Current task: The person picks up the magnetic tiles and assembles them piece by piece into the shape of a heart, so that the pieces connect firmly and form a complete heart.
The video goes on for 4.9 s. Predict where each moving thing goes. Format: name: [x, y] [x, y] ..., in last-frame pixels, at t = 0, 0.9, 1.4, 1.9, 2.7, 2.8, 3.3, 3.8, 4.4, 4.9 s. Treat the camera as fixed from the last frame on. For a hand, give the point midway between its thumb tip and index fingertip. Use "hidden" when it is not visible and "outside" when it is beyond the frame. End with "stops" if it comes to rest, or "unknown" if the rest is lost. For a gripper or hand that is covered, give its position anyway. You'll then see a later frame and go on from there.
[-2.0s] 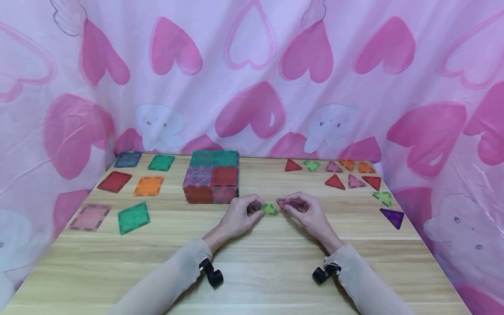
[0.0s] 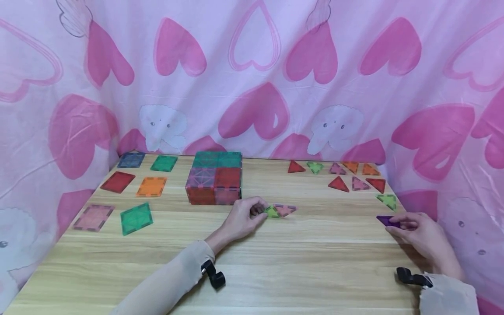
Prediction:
light green triangle tile: [272, 212] [272, 212] [272, 212] [271, 212] [279, 206] [283, 198] [275, 177] [255, 168] stops
pink triangle tile: [283, 210] [284, 209] [284, 210] [283, 210] [294, 204] [297, 200] [281, 182] [264, 170] stops
purple triangle tile: [389, 221] [357, 215] [294, 216] [292, 216] [304, 210] [306, 209] [285, 192] [270, 178] stops
right hand: [392, 227] [359, 216] [299, 220] [295, 219] [312, 215] [314, 214] [288, 200] [276, 184] [278, 183] [330, 180]

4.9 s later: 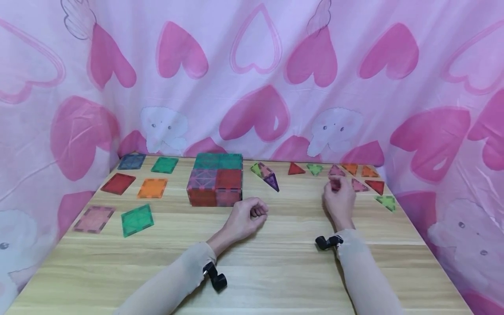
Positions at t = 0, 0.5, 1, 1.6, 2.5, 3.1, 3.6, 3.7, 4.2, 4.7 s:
red triangle tile: [335, 185] [328, 196] [295, 215] [296, 217] [295, 218] [284, 227] [278, 216] stops
pink triangle tile: [359, 186] [359, 186] [359, 186] [359, 186] [357, 187] [351, 193] [348, 196] [348, 195] [341, 194] [306, 208]
left hand: [267, 216] [267, 216] [269, 218] [274, 222] [291, 231] [284, 233] [281, 217] stops
right hand: [330, 181] [331, 201] [300, 223] [337, 199] [359, 194] [351, 199] [354, 194] [353, 193] [344, 196] [312, 210]

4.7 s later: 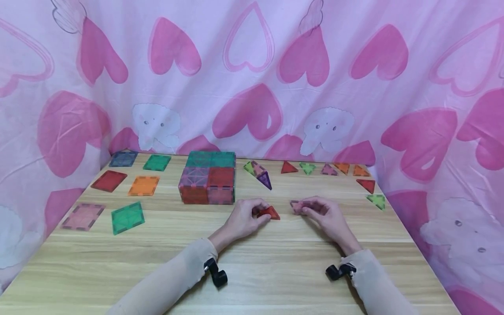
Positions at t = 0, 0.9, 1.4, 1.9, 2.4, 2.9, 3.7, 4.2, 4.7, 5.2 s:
red triangle tile: [271, 213] [270, 213] [271, 213] [270, 213] [270, 213] [270, 213] [271, 213] [270, 212] [295, 206] [287, 186]
pink triangle tile: [298, 206] [284, 212] [283, 212] [284, 212] [283, 212] [283, 212] [283, 212] [285, 212] [310, 208] [299, 190]
light green triangle tile: [377, 200] [377, 200] [377, 201] [377, 201] [376, 206] [351, 202] [293, 216] [296, 217] [318, 216] [306, 199]
right hand: [303, 208] [304, 201] [365, 189] [379, 200] [375, 202] [346, 199] [296, 219] [300, 220] [324, 219] [312, 203]

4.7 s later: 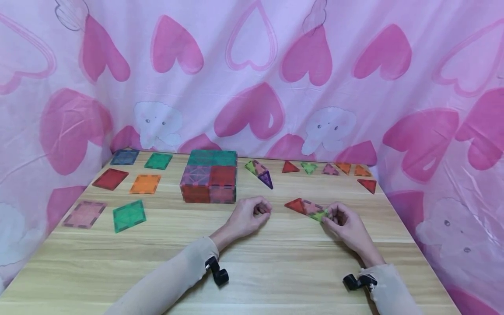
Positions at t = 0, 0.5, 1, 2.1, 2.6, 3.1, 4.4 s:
red triangle tile: [296, 206] [289, 186] [270, 167] [263, 162] stops
pink triangle tile: [311, 207] [301, 189] [278, 171] [273, 166] stops
light green triangle tile: [320, 215] [307, 199] [284, 180] [278, 176] stops
red triangle tile: [290, 167] [290, 167] [290, 167] [290, 167] [296, 175] [299, 200] [282, 218]
left hand: [271, 214] [271, 215] [271, 215] [271, 214] [271, 214] [272, 215] [278, 228]
right hand: [325, 219] [313, 202] [288, 182] [297, 169] [304, 181] [309, 207] [315, 179]

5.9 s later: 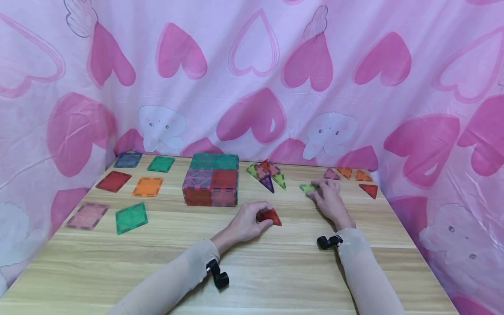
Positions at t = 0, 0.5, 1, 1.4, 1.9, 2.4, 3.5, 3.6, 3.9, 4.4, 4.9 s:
light green triangle tile: [308, 188] [317, 192] [293, 214] [286, 214] stops
pink triangle tile: [331, 174] [331, 174] [331, 174] [331, 174] [331, 174] [331, 174] [328, 190] [328, 190] [327, 192] [308, 214] [299, 218]
right hand: [312, 188] [313, 195] [291, 217] [287, 217] [314, 195] [338, 182] [330, 191] [330, 188] [329, 194] [310, 217] [301, 224]

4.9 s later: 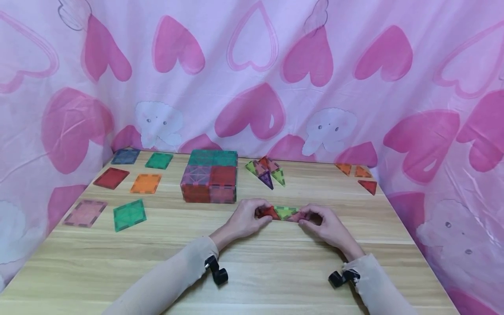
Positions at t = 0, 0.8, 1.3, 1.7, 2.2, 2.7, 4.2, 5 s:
red triangle tile: [270, 212] [292, 208] [315, 189] [304, 179] [293, 168] [290, 163] stops
light green triangle tile: [284, 212] [309, 206] [329, 193] [316, 184] [302, 171] [298, 167] stops
pink triangle tile: [298, 215] [320, 211] [337, 204] [323, 195] [307, 182] [302, 178] stops
orange triangle tile: [344, 168] [344, 168] [344, 168] [344, 168] [344, 168] [344, 168] [344, 167] [330, 196]
right hand: [300, 221] [323, 214] [342, 206] [328, 199] [311, 187] [306, 184] [342, 176] [330, 201]

